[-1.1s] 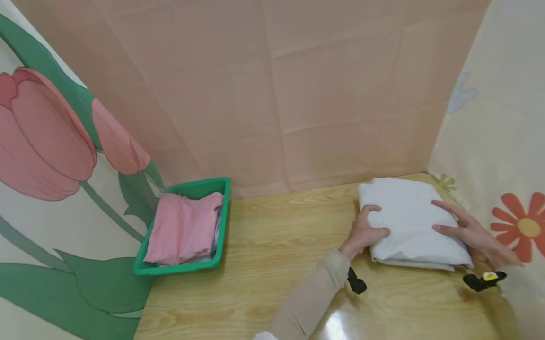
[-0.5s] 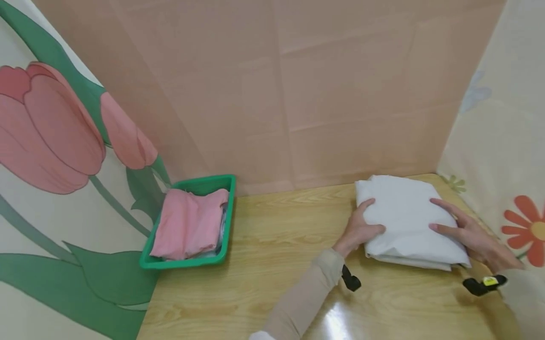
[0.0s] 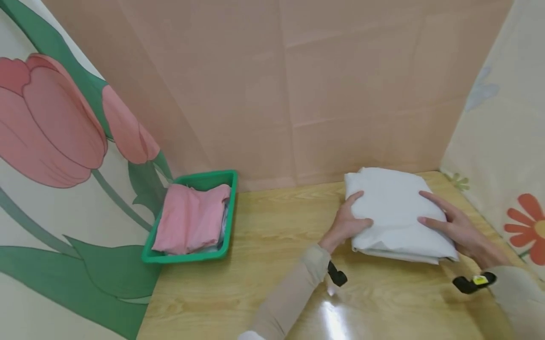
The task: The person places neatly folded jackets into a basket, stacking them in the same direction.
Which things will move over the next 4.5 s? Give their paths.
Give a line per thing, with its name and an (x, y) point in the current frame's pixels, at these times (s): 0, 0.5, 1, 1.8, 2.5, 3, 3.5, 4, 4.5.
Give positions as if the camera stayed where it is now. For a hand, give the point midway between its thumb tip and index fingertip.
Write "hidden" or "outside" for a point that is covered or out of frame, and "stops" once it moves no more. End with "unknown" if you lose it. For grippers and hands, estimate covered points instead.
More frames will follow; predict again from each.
folded white jacket: (397, 213) (383, 209) (361, 205) (326, 204) (298, 200) (275, 200) (250, 200) (227, 197) (210, 199)
left hand: (380, 207) (367, 204) (346, 200) (310, 200) (282, 194) (259, 193) (231, 196) (206, 196) (189, 199)
right hand: (432, 204) (418, 201) (396, 194) (359, 191) (329, 186) (308, 185) (288, 186) (268, 186) (251, 188)

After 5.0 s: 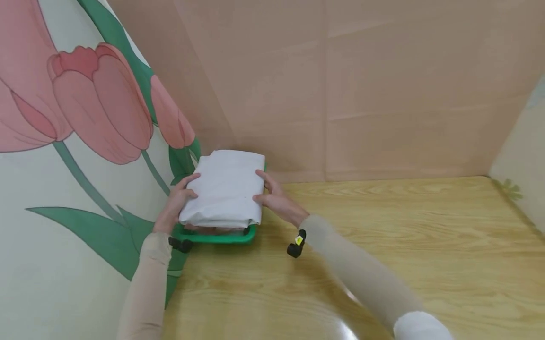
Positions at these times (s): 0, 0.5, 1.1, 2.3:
folded white jacket: (226, 188) (215, 190) (217, 195) (224, 198)
left hand: (208, 185) (198, 187) (200, 192) (209, 195)
right hand: (265, 183) (253, 183) (255, 189) (255, 202)

